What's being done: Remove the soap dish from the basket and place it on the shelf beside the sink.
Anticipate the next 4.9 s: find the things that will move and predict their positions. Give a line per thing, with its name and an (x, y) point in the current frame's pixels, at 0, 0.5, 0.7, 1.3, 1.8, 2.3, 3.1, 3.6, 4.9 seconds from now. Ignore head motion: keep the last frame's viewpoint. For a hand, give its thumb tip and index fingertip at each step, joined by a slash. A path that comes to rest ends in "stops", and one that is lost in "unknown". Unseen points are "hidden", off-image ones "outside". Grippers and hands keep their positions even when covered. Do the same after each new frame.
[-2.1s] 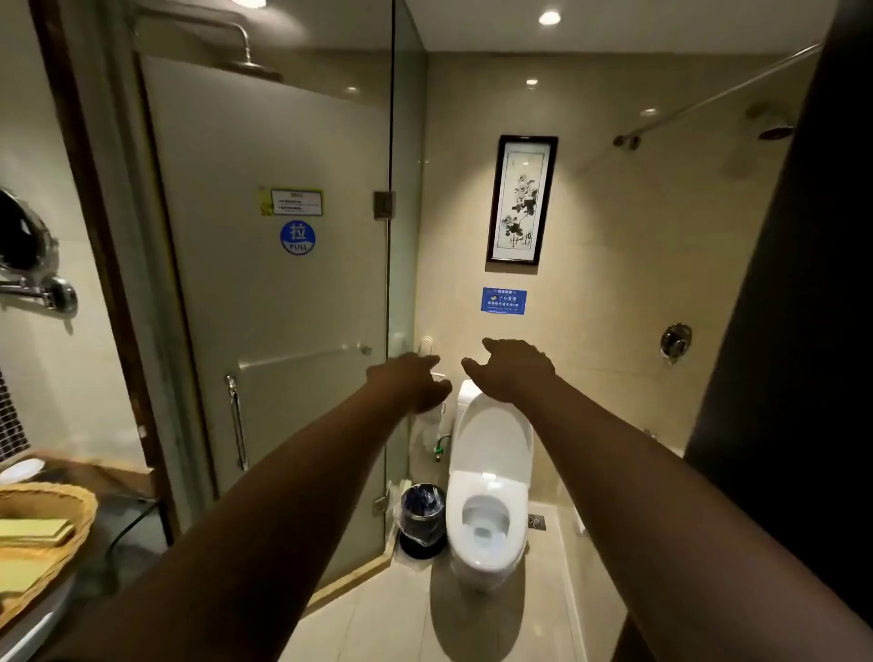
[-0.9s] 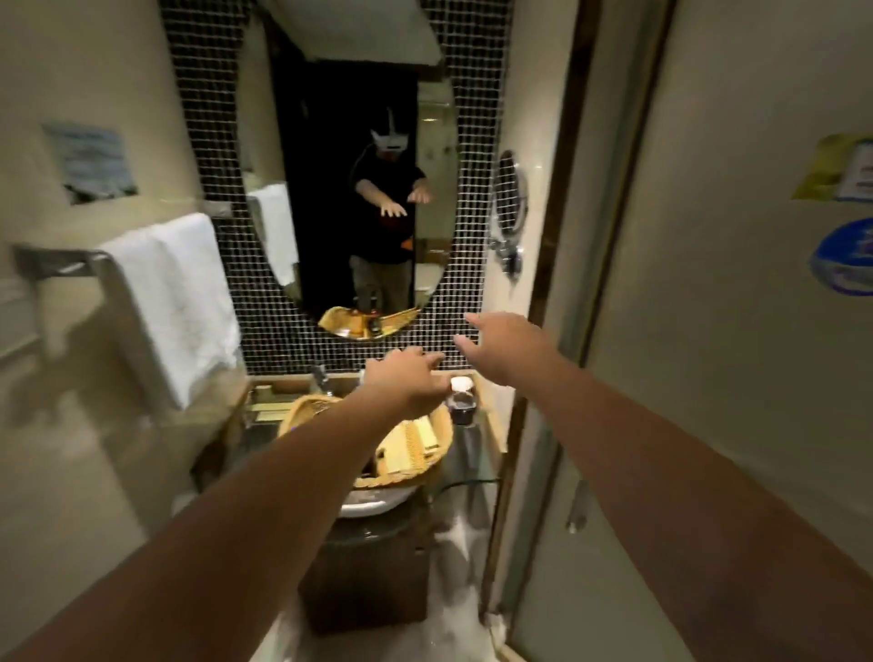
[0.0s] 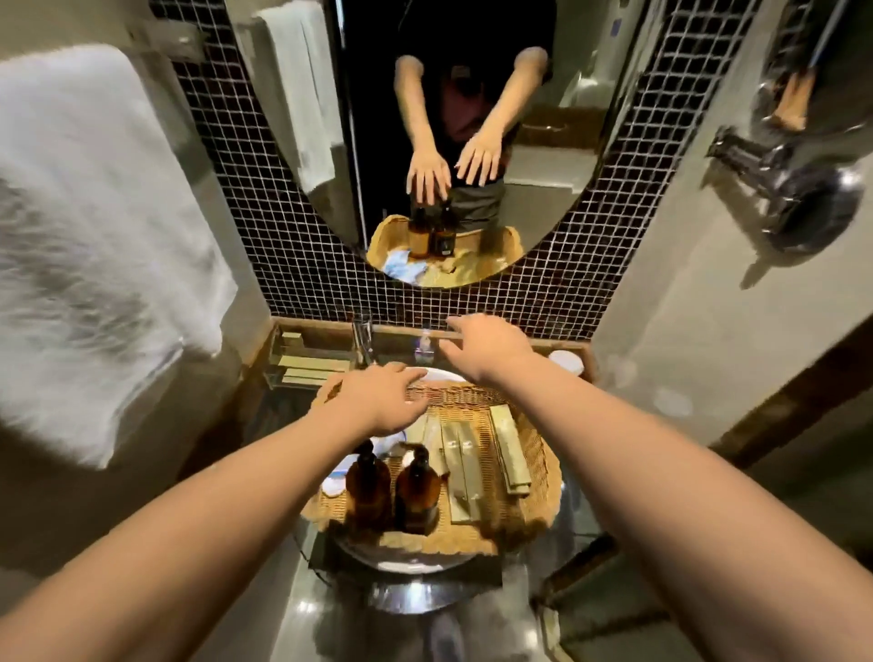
small tan cardboard box: hidden (421, 424) (421, 424) (422, 436) (419, 410) (358, 357) (284, 345) (285, 332) hidden
small tan cardboard box: hidden (434, 423) (434, 423) (430, 431) (431, 415) (395, 360) (307, 335) stops
left hand: (432, 396)/(424, 367) (421, 407)/(425, 381) (420, 422)/(425, 393) (418, 451)/(425, 416) (425, 429)/(429, 395) (362, 381)/(357, 331) (298, 362)/(265, 313) (296, 341)/(276, 325) (285, 346)/(290, 328)
right hand: (442, 335)/(450, 320) (421, 372)/(419, 358) (430, 411)/(430, 400) (424, 448)/(431, 420) (417, 437)/(428, 406) (397, 386)/(401, 342) (313, 362)/(300, 321) (303, 350)/(313, 318) (318, 345)/(313, 332)

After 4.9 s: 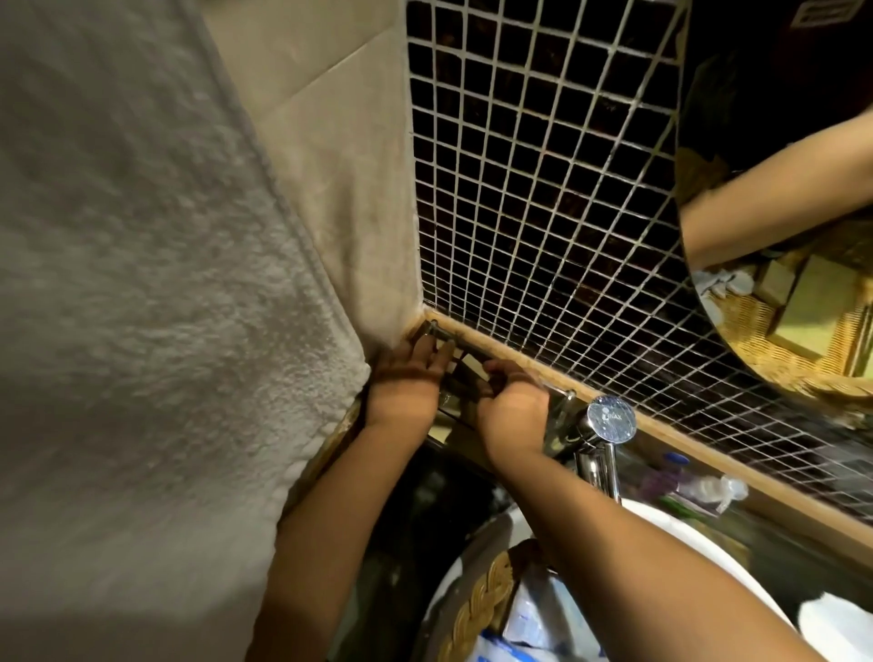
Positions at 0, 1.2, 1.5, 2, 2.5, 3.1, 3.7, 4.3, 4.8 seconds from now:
small tan cardboard box: outside outside outside outside outside outside outside (476, 391) (478, 370)
left hand: (430, 373)/(446, 337) (449, 435)/(452, 364) (457, 423)/(452, 361) (453, 427)/(462, 379) (657, 659)/(679, 581) outside outside (461, 393)/(474, 376) (450, 381)/(470, 353)
right hand: (485, 394)/(483, 364) (466, 421)/(472, 399) (462, 418)/(473, 382) (451, 421)/(468, 393) outside/(699, 574) outside outside (514, 546)/(513, 489) (472, 469)/(494, 396)

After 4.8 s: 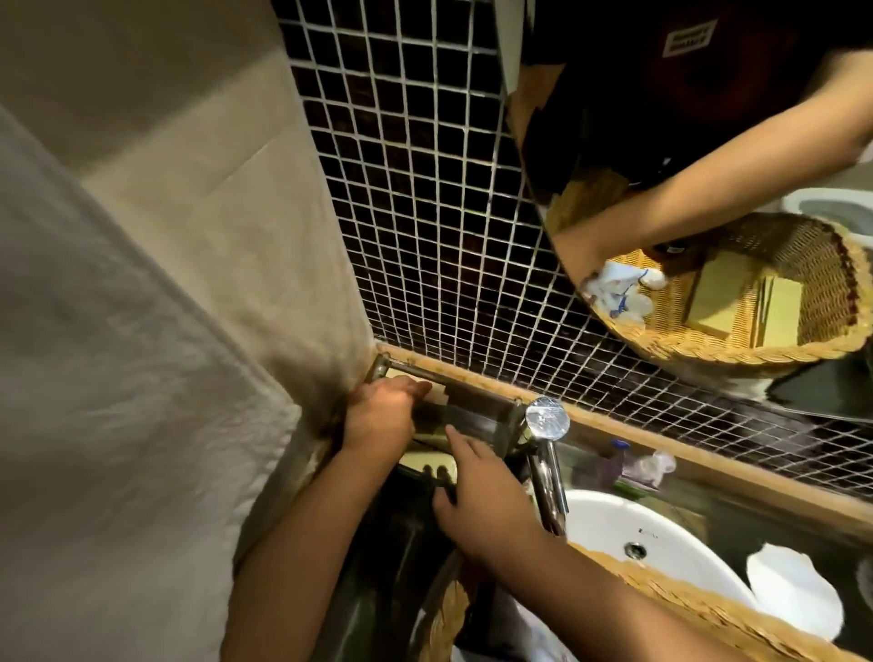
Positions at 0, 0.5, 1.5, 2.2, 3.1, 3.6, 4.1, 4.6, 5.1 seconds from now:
left hand: (408, 408)/(424, 378) (421, 392)/(412, 389) (400, 452)/(404, 388) (411, 456)/(416, 394) outside outside outside outside/(738, 621) (644, 546)/(638, 493)
right hand: (434, 486)/(446, 415) (425, 447)/(433, 414) (427, 440)/(447, 388) (417, 447)/(434, 393) outside outside outside outside (665, 660)/(723, 526)

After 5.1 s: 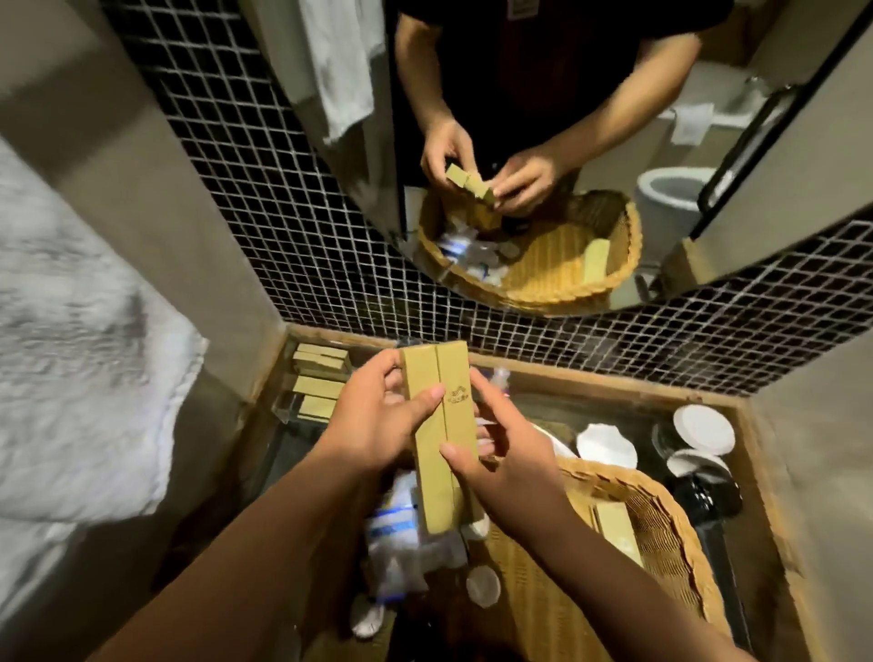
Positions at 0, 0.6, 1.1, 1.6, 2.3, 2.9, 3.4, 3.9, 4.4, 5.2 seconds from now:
long tan cardboard box: (430, 437) (306, 380) (312, 414) (320, 436) (322, 430) (313, 385) (323, 381) (344, 402) (340, 399) (343, 395)
long tan cardboard box with logo: (460, 430) (320, 365) (322, 361) (327, 376) (317, 365) (334, 370) (325, 368) (509, 509) (533, 533) hidden
left hand: (436, 394)/(432, 365) (307, 360)/(296, 349) (299, 387)/(291, 379) (287, 409)/(282, 413) (288, 411)/(279, 408) (311, 385)/(310, 384) (315, 400)/(297, 383) (340, 411)/(348, 386) (343, 415)/(353, 388) (322, 398)/(328, 384)
right hand: (447, 450)/(470, 370) (326, 381)/(324, 340) (321, 379)/(324, 353) (331, 397)/(333, 377) (319, 382)/(331, 365) (339, 396)/(347, 373) (332, 390)/(333, 369) (498, 524)/(518, 513) (511, 520)/(541, 515) (342, 406)/(348, 394)

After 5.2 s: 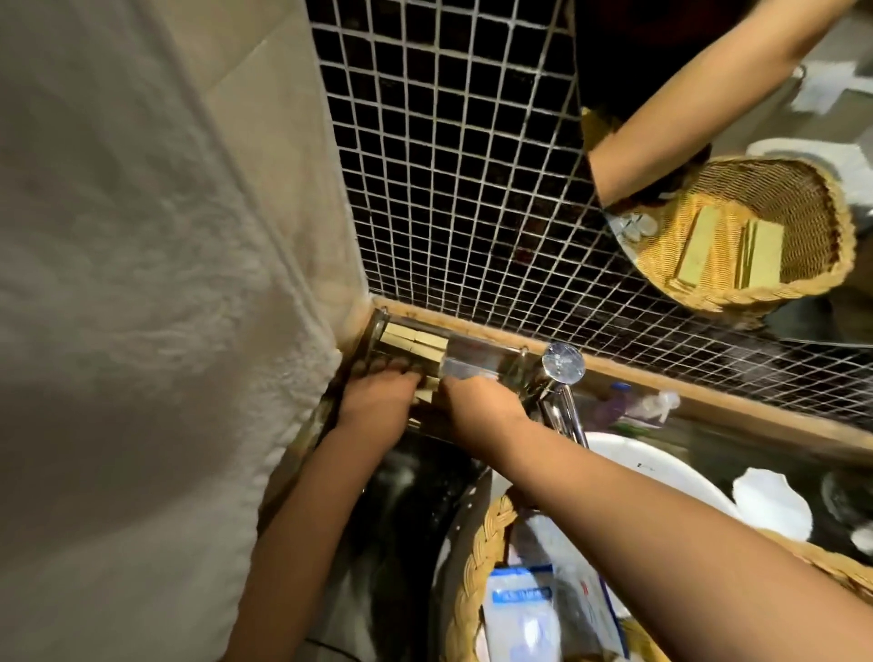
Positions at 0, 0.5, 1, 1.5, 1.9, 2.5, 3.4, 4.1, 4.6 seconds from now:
left hand: (415, 397)/(420, 378) (410, 396)/(422, 354) (407, 392)/(410, 363) (423, 417)/(420, 378) (422, 424)/(421, 384) (429, 449)/(431, 379) (490, 428)/(490, 368) outside outside
right hand: (446, 414)/(450, 398) (460, 392)/(455, 374) (463, 398)/(455, 365) (465, 397)/(458, 376) (461, 404)/(453, 383) (432, 419)/(451, 384) (505, 451)/(492, 367) outside outside

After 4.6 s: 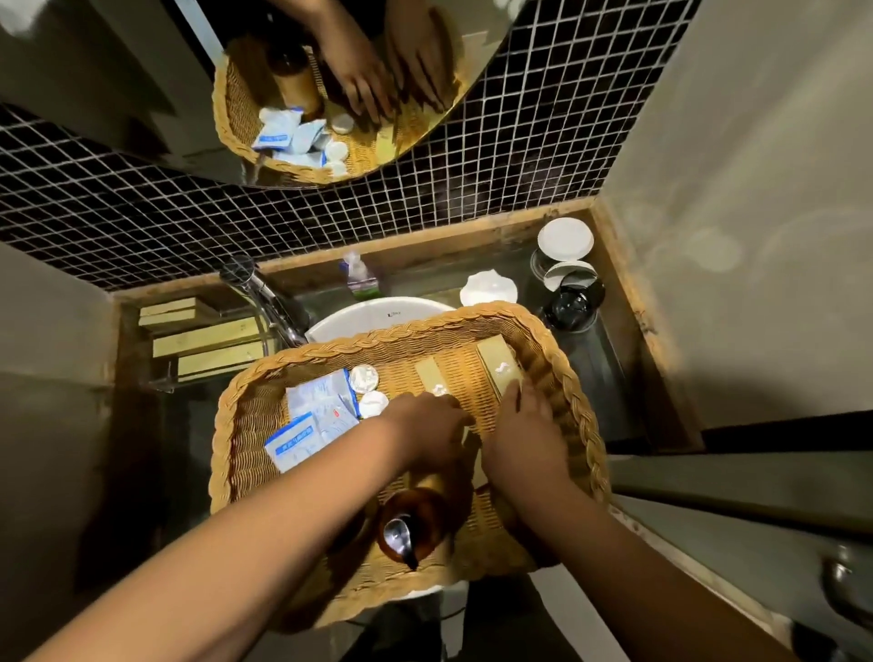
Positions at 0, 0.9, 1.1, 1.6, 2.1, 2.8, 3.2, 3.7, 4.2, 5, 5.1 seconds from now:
flat long tan packet box: (502, 371) (477, 389) (472, 390) (374, 391) (186, 395) (187, 359) (177, 359) (185, 361) (205, 356) (187, 357) (187, 357)
left hand: (472, 445)/(475, 420) (464, 449)/(460, 424) (454, 440)/(457, 412) (342, 408)/(365, 355) (189, 406)/(176, 370) (193, 403)/(166, 366) (196, 401)/(169, 364) (203, 406)/(179, 365) (215, 403)/(194, 353) (207, 395)/(189, 352) (192, 388)/(173, 346)
right hand: (490, 429)/(518, 376) (498, 435)/(491, 398) (494, 431)/(485, 395) (387, 410)/(374, 383) (211, 409)/(166, 371) (202, 367)/(175, 347) (198, 365)/(172, 348) (220, 364)/(208, 354) (228, 373)/(243, 362) (214, 377)/(217, 365) (187, 386)/(168, 366)

